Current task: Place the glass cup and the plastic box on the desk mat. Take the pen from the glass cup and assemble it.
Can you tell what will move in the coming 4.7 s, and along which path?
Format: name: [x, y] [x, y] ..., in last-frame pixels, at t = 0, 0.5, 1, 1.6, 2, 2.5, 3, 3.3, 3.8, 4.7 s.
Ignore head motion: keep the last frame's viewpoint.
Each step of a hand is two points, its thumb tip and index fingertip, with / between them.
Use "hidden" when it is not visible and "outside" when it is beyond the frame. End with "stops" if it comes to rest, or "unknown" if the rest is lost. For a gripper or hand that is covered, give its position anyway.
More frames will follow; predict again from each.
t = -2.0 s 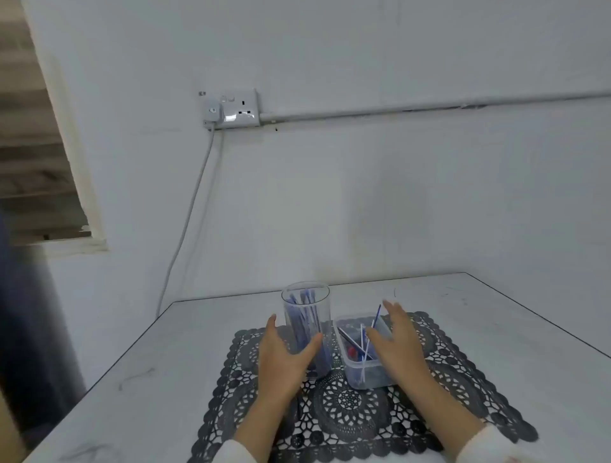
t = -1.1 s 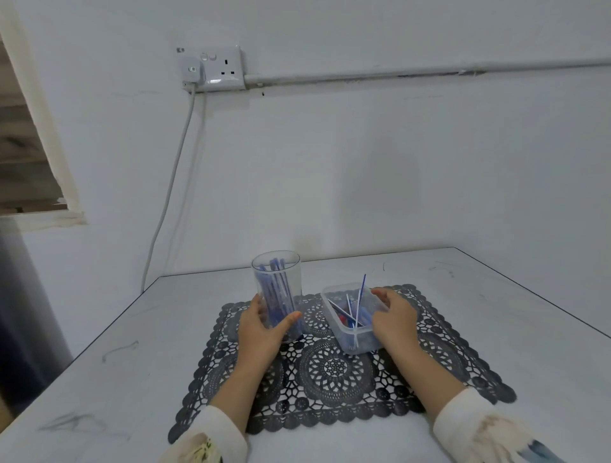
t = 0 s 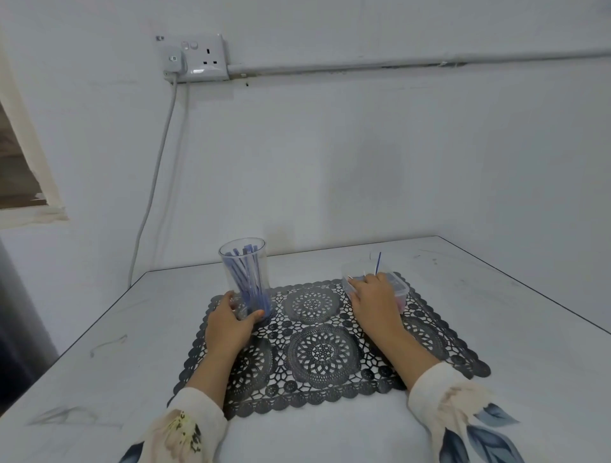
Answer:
glass cup of pens: [247, 279] [235, 277] [230, 276] stops
clear pen with gray ends: hidden hidden hidden hidden hidden hidden [226, 269] [231, 244] [285, 283] [293, 298]
left hand: [263, 309]/[231, 290] [247, 309]/[218, 291] [234, 311]/[215, 295] [247, 312]/[212, 297] [244, 311]/[210, 302] [254, 316]/[210, 310] [254, 315]/[210, 309] [240, 305]/[191, 297] [291, 283]/[277, 258] [291, 301]/[291, 301]
right hand: [354, 286]/[352, 275] [359, 282]/[353, 271] [360, 282]/[355, 277] [323, 263]/[314, 251] [235, 232]/[222, 231] [239, 239]/[233, 243] [227, 238]/[221, 240] [254, 214]/[250, 210] [326, 268]/[321, 259] [329, 307]/[319, 295]

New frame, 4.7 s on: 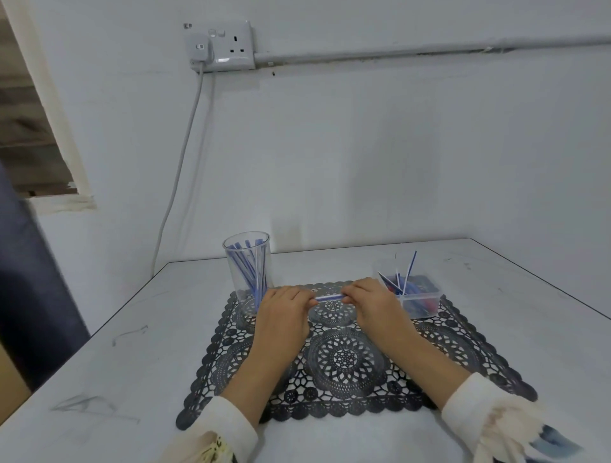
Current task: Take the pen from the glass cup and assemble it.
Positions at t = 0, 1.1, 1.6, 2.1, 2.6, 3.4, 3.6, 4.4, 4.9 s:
clear pen with gray ends: [315, 300] [310, 304] [312, 303] [310, 301] [307, 299] [298, 296] [300, 297] [303, 300] [294, 297]
blue ink refill: hidden hidden hidden hidden hidden [318, 292] [320, 292] [318, 299] [346, 285]
left hand: [313, 302]/[313, 302] [309, 311]/[307, 305] [310, 309]/[309, 304] [308, 301]/[309, 302] [303, 300]/[306, 299] [297, 297]/[299, 297] [299, 297]/[299, 296] [306, 301]/[305, 299] [296, 298]/[296, 296]
right hand: [353, 311]/[343, 297] [338, 302]/[333, 289] [343, 302]/[334, 285] [342, 304]/[340, 305] [340, 296]/[332, 283] [347, 322]/[335, 316] [343, 322]/[336, 308] [339, 306]/[328, 292] [387, 295]/[371, 287]

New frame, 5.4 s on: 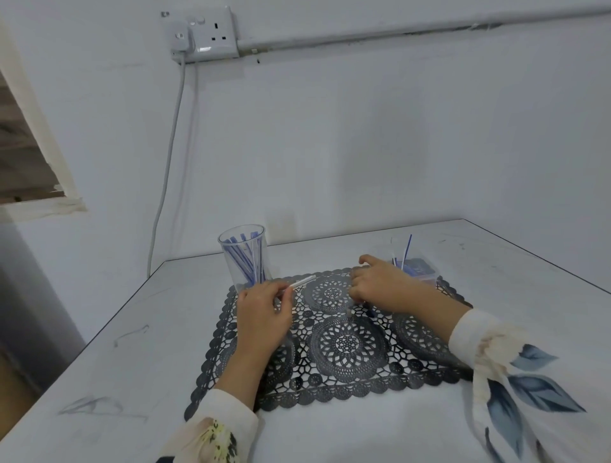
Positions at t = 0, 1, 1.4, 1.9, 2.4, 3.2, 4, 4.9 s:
clear pen with gray ends: [290, 285] [291, 285] [294, 285] [294, 286] [295, 286] [296, 286] [308, 287] [316, 288]
blue ink refill: [358, 282] [385, 299] [385, 299] [385, 299] [385, 299] hidden hidden hidden
black ink refill: hidden hidden [402, 250] [387, 248] [359, 238] [330, 275] [327, 283] [327, 287]
left hand: [290, 286]/[292, 282] [291, 285]/[292, 283] [293, 286]/[293, 283] [293, 287]/[295, 285] [295, 286]/[296, 285] [297, 286]/[298, 285] [308, 289]/[309, 286] [317, 289]/[316, 288]
right hand: [361, 293]/[359, 298] [392, 258]/[389, 261] [394, 263]/[395, 257] [394, 249]/[386, 241] [363, 236]/[352, 224] [382, 299]/[333, 270] [370, 295]/[335, 272] [356, 284]/[338, 264]

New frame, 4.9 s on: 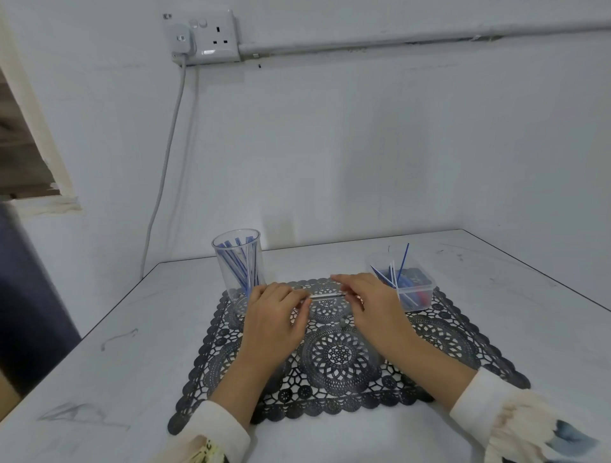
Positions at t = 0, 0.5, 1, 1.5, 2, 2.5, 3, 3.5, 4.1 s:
small gray pen tip: hidden hidden [337, 324] [339, 294] [341, 297] [343, 288] [342, 295] hidden hidden
right hand: [350, 294]/[333, 273] [355, 304]/[333, 264] [334, 324]/[331, 317] [345, 303]/[336, 292] [340, 302]/[336, 289] [345, 286]/[339, 287] [342, 290]/[337, 297] [341, 287]/[342, 311] [332, 292]/[349, 319]

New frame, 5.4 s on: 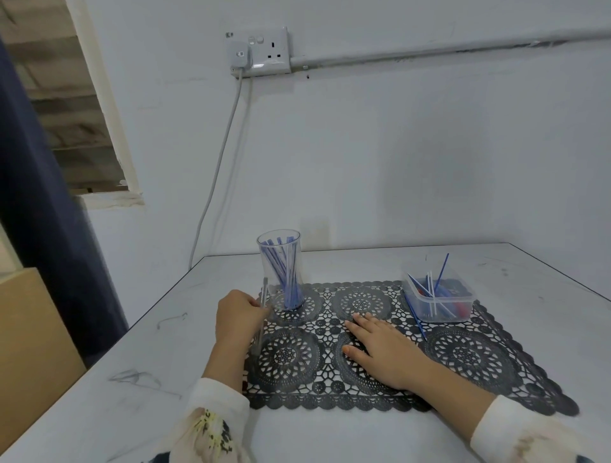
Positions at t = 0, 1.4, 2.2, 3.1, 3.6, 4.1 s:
clear pen with gray ends: [262, 315] [264, 333] stops
clear pen with blue ends: hidden hidden hidden [289, 234] [326, 293] [337, 302]
left hand: [267, 312]/[264, 315] [252, 311]/[248, 300] [253, 311]/[249, 299] [253, 277]/[256, 267] [321, 286]/[322, 276] [338, 303]/[333, 299]
right hand: [339, 343]/[344, 314] [313, 253]/[308, 243] [275, 240]/[272, 236] [306, 204]/[311, 201] [351, 302]/[349, 289] [365, 299]/[362, 298]

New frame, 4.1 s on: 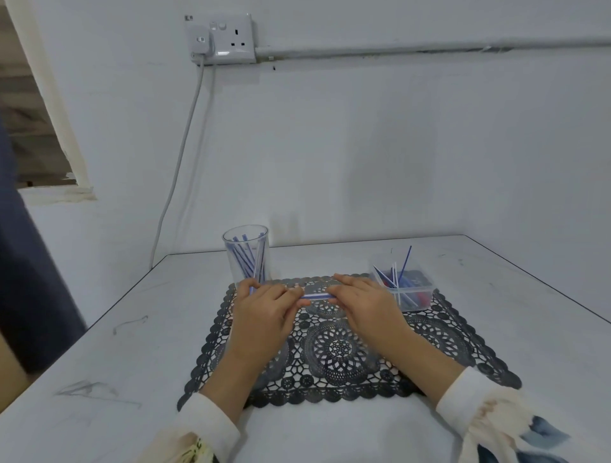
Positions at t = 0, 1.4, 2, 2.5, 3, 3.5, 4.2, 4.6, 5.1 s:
blue ink refill: hidden hidden hidden hidden [323, 287] [325, 290] [318, 301] [324, 303] [383, 281]
small blue pen tip: hidden hidden hidden [352, 292] [357, 299] [352, 321] stops
left hand: [306, 298]/[301, 293] [305, 307]/[293, 317] [308, 299]/[302, 299] [310, 300]/[306, 298] [300, 294]/[297, 295] [302, 295]/[298, 297] [311, 302]/[304, 304] stops
right hand: [332, 292]/[330, 291] [326, 307]/[317, 295] [349, 301]/[335, 298] [351, 285]/[337, 269] [354, 296]/[354, 304] [345, 319]/[344, 319] [342, 307]/[317, 281] [359, 322]/[339, 302] [396, 280]/[388, 278]

